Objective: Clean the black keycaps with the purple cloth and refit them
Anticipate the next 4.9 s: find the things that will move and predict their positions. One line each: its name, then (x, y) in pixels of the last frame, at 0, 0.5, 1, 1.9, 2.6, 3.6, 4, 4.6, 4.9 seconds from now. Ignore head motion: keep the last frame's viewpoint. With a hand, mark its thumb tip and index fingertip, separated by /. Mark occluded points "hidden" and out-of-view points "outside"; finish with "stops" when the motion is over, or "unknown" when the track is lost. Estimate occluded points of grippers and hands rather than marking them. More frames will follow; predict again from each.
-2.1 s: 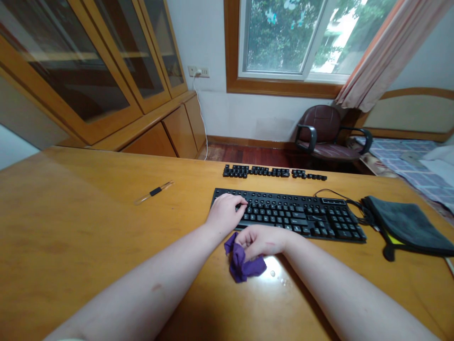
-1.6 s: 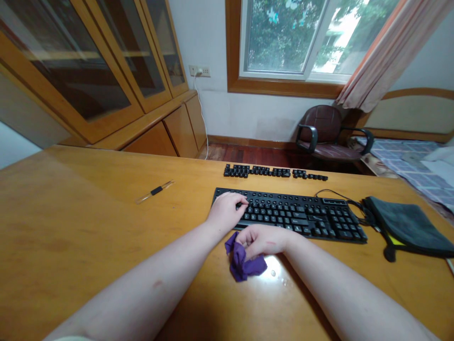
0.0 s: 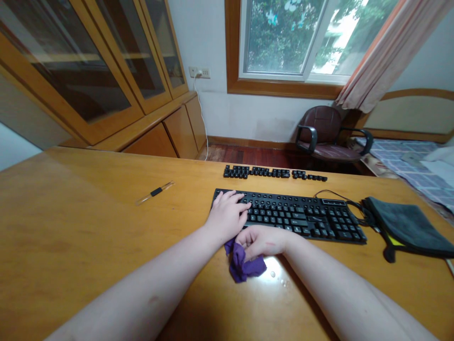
purple cloth: (243, 263) (244, 264) (244, 262) (246, 230) stops
black keycap: (245, 176) (245, 176) (244, 175) (232, 202) (248, 202) (251, 202) stops
left hand: (245, 212)/(251, 207) (242, 203)/(244, 198) (245, 178)/(245, 173) (233, 204)/(237, 193) (244, 208)/(246, 200) (248, 206)/(253, 201) (247, 207)/(251, 202) (249, 208)/(252, 199) (249, 210)/(248, 203)
right hand: (241, 266)/(240, 261) (242, 267)/(241, 263) (242, 268)/(241, 265) (253, 210)/(250, 207) (255, 204)/(250, 198) (252, 207)/(247, 205) (255, 204)/(249, 205) (256, 203)/(251, 203) (257, 201)/(253, 199)

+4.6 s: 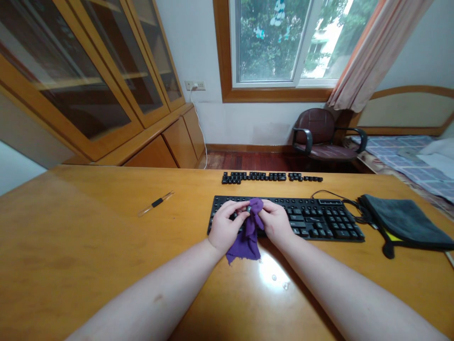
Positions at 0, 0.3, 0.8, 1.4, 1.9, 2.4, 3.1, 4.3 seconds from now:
left hand: (247, 212)/(250, 204) (248, 215)/(247, 208) (246, 211)/(246, 203) (244, 215)/(250, 207) (245, 212)/(247, 205) (245, 215)/(245, 213) (243, 213)/(245, 208) (247, 214)/(246, 206)
right hand: (254, 207)/(249, 208) (255, 206)/(251, 204) (254, 207)/(250, 203) (251, 210)/(250, 208) (254, 205)/(249, 203) (249, 215)/(247, 212) (251, 210)/(248, 208) (255, 208)/(254, 208)

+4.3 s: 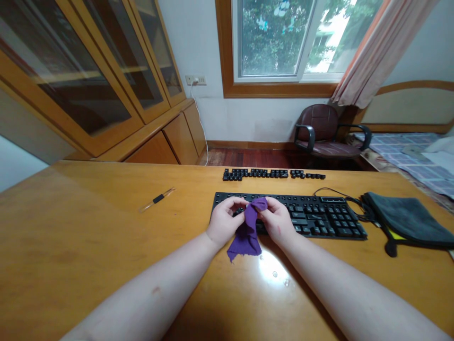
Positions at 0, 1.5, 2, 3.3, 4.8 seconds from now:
purple cloth: (248, 230) (247, 260) (247, 260) (246, 260) (251, 230)
black keycap: (240, 179) (240, 179) (240, 179) (240, 179) (251, 203)
left hand: (248, 211)/(247, 203) (241, 205)/(243, 203) (241, 208)/(244, 208) (232, 190)/(234, 189) (248, 208)/(247, 199)
right hand: (257, 205)/(255, 206) (242, 257)/(238, 256) (242, 256)/(240, 254) (241, 257)/(237, 255) (259, 202)/(254, 198)

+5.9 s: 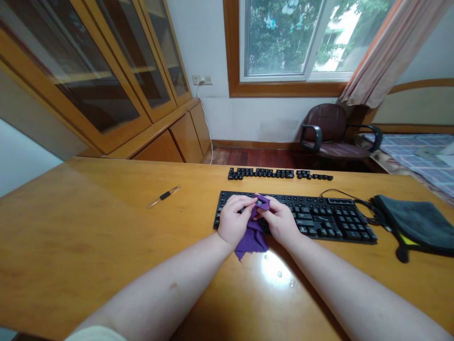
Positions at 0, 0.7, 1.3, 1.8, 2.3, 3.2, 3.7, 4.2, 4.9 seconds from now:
left hand: (252, 205)/(257, 202) (255, 205)/(258, 202) (255, 206)/(259, 205) (255, 206)/(259, 201) (257, 208)/(256, 200) (254, 214)/(253, 211) (254, 211)/(253, 208) (254, 210)/(254, 206) (251, 208)/(262, 198)
right hand: (257, 209)/(253, 207) (260, 208)/(256, 210) (261, 208)/(255, 214) (264, 201)/(262, 202) (268, 198)/(264, 199) (257, 214)/(256, 209) (261, 207)/(256, 213) (262, 205)/(258, 206) (261, 204)/(259, 203)

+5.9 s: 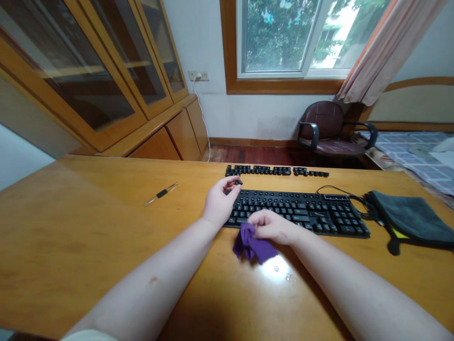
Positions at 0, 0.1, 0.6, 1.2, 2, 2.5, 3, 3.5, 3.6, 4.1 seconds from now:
purple cloth: (253, 245) (258, 268) (255, 264) (256, 263) (253, 262) (253, 261) (253, 262) (253, 261) (253, 260) (246, 225)
black keycap: (239, 182) (241, 191) hidden hidden hidden hidden hidden hidden hidden hidden
black keycap: (238, 174) (238, 174) (238, 174) (238, 174) (238, 174) (238, 174) (237, 173) (252, 183) (254, 190) (248, 202)
left hand: (241, 188)/(241, 180) (240, 193)/(243, 186) (237, 201)/(241, 197) (238, 200)/(241, 199) (236, 202)/(240, 190) (226, 183)/(228, 178) (238, 177)/(239, 172) (248, 187)/(250, 183) (248, 194)/(249, 189) (246, 206)/(244, 200)
right hand: (252, 237)/(249, 238) (256, 260)/(249, 265) (254, 261)/(245, 268) (252, 260)/(244, 266) (249, 258)/(243, 262) (250, 258)/(245, 262) (249, 258)/(244, 262) (249, 258)/(244, 260) (246, 250)/(243, 251) (258, 203)/(251, 200)

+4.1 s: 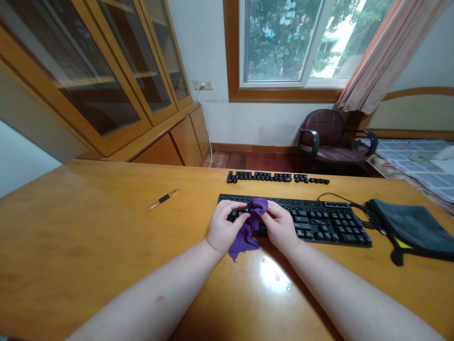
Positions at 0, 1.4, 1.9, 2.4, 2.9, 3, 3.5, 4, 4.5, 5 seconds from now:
left hand: (247, 212)/(246, 207) (249, 213)/(251, 210) (245, 209)/(250, 203) (247, 211)/(250, 203) (248, 213)/(252, 206) (248, 213)/(253, 206) (249, 213)/(251, 203) (248, 213)/(250, 200) (249, 216)/(255, 212) (248, 216)/(253, 215)
right hand: (259, 210)/(252, 207) (257, 213)/(252, 212) (257, 211)/(254, 210) (256, 210)/(253, 207) (254, 215)/(253, 215) (254, 214)/(254, 216) (256, 211)/(254, 212) (257, 209)/(253, 209) (255, 212)/(254, 212) (252, 216)/(253, 217)

